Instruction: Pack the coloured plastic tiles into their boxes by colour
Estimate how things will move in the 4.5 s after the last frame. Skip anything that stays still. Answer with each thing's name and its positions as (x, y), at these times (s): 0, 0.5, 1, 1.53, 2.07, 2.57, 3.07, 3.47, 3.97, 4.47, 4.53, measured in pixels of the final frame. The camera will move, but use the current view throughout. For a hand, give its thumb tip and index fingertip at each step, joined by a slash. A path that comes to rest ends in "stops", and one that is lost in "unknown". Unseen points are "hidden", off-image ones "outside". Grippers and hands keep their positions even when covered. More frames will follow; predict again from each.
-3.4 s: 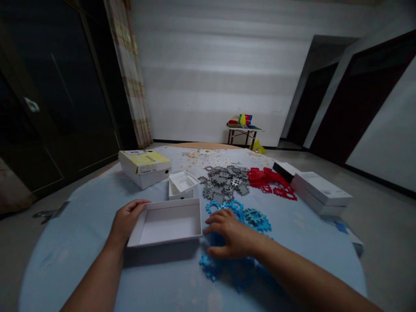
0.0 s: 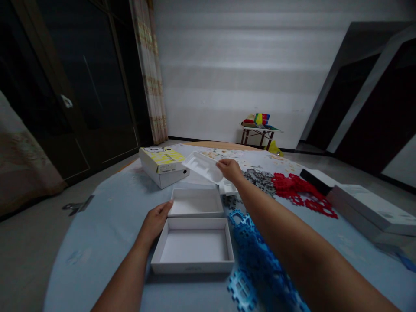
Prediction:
white box lid: (194, 245) (194, 245) (194, 245) (194, 245) (193, 247) (180, 224) (168, 203) stops
white phone box base: (196, 203) (196, 204) (195, 208) (197, 207) (196, 208) (213, 182) (205, 247) (199, 247) (193, 250) (202, 245) (201, 244)
white moulded tray insert: (203, 167) (210, 178) stops
left hand: (175, 201)/(178, 206) (175, 203)/(177, 208) (173, 204)/(177, 210) (174, 204)/(177, 209) (176, 235)/(179, 218) unknown
right hand: (217, 165)/(216, 167) (216, 183)/(213, 181) (216, 217)/(213, 222) (224, 212)/(217, 211) (227, 214)/(217, 217) (243, 198)/(235, 199) (251, 239)/(243, 247) (254, 222)/(239, 217) (260, 283)/(247, 244) (271, 261)/(259, 230) (271, 260)/(258, 230)

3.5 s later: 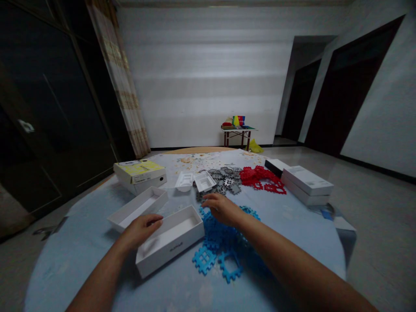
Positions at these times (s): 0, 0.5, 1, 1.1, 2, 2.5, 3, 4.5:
bunch of blue plastic tiles: (205, 211) (205, 211) (205, 211) (205, 211) (205, 211) (205, 211) (215, 207) (211, 208)
left hand: (164, 221)/(166, 222) (162, 227)/(162, 231) (173, 214)/(175, 214) (170, 210)/(174, 213) (159, 210)/(161, 213) stops
right hand: (213, 209)/(201, 208) (214, 252)/(207, 227) (226, 235)/(218, 215) (226, 235)/(217, 215) (237, 223)/(233, 209) (215, 245)/(214, 221) (227, 216)/(217, 196) (216, 215)/(205, 200)

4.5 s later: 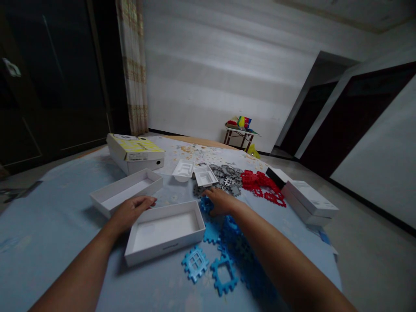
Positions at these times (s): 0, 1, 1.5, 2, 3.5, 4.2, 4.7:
bunch of blue plastic tiles: (207, 205) (219, 219) (214, 220) (219, 218) (149, 234) stops
bunch of blue plastic tiles: hidden hidden hidden hidden hidden (237, 208) (247, 203)
right hand: (212, 215)/(202, 196) (218, 232)/(211, 206) (216, 226)/(210, 214) (220, 223)/(219, 218) (195, 210)/(190, 202) (215, 252)/(210, 226) (245, 207)/(244, 193)

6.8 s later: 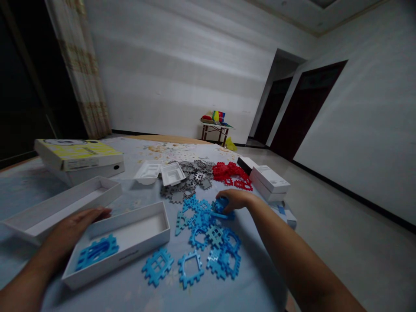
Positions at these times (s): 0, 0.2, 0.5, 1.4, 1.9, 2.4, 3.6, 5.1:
white phone box base: hidden (119, 243) (122, 242) (128, 243) (126, 243) (127, 244) (121, 244) (118, 240)
bunch of blue plastic tiles: (222, 206) (221, 205) (222, 202) (133, 232) (131, 239) (126, 244) (133, 235) (133, 235)
stack of blue plastic tiles: (158, 266) (158, 266) (158, 266) (158, 266) (158, 266) (158, 266) (156, 268) (213, 197)
right hand: (227, 215)/(215, 199) (227, 215)/(216, 198) (225, 206)/(219, 194) (137, 248)/(124, 225) (138, 238)/(130, 220) (139, 232)/(127, 226) (162, 282)/(176, 246) (212, 206)/(208, 187)

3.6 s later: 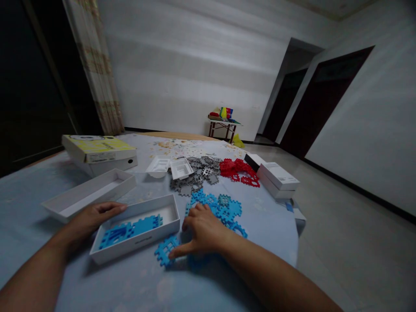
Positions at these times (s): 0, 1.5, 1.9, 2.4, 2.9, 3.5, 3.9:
stack of blue plastic tiles: (168, 251) (220, 191) (224, 193) (230, 203) (224, 205) (213, 208) (211, 208)
right hand: (173, 263)/(185, 234) (219, 199)/(215, 181) (224, 200)/(219, 183) (232, 213)/(222, 195) (227, 215)/(219, 196) (211, 220)/(207, 196) (209, 220)/(205, 197)

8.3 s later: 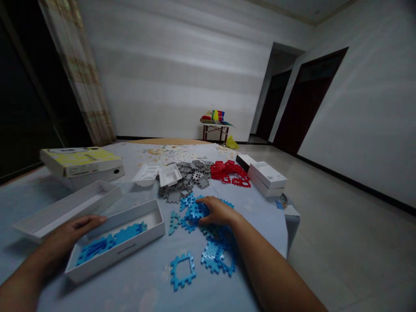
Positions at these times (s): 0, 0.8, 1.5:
stack of blue plastic tiles: (197, 211) (126, 226) (95, 247)
right hand: (200, 225)/(196, 202) (132, 241)/(120, 214) (101, 260)/(101, 225)

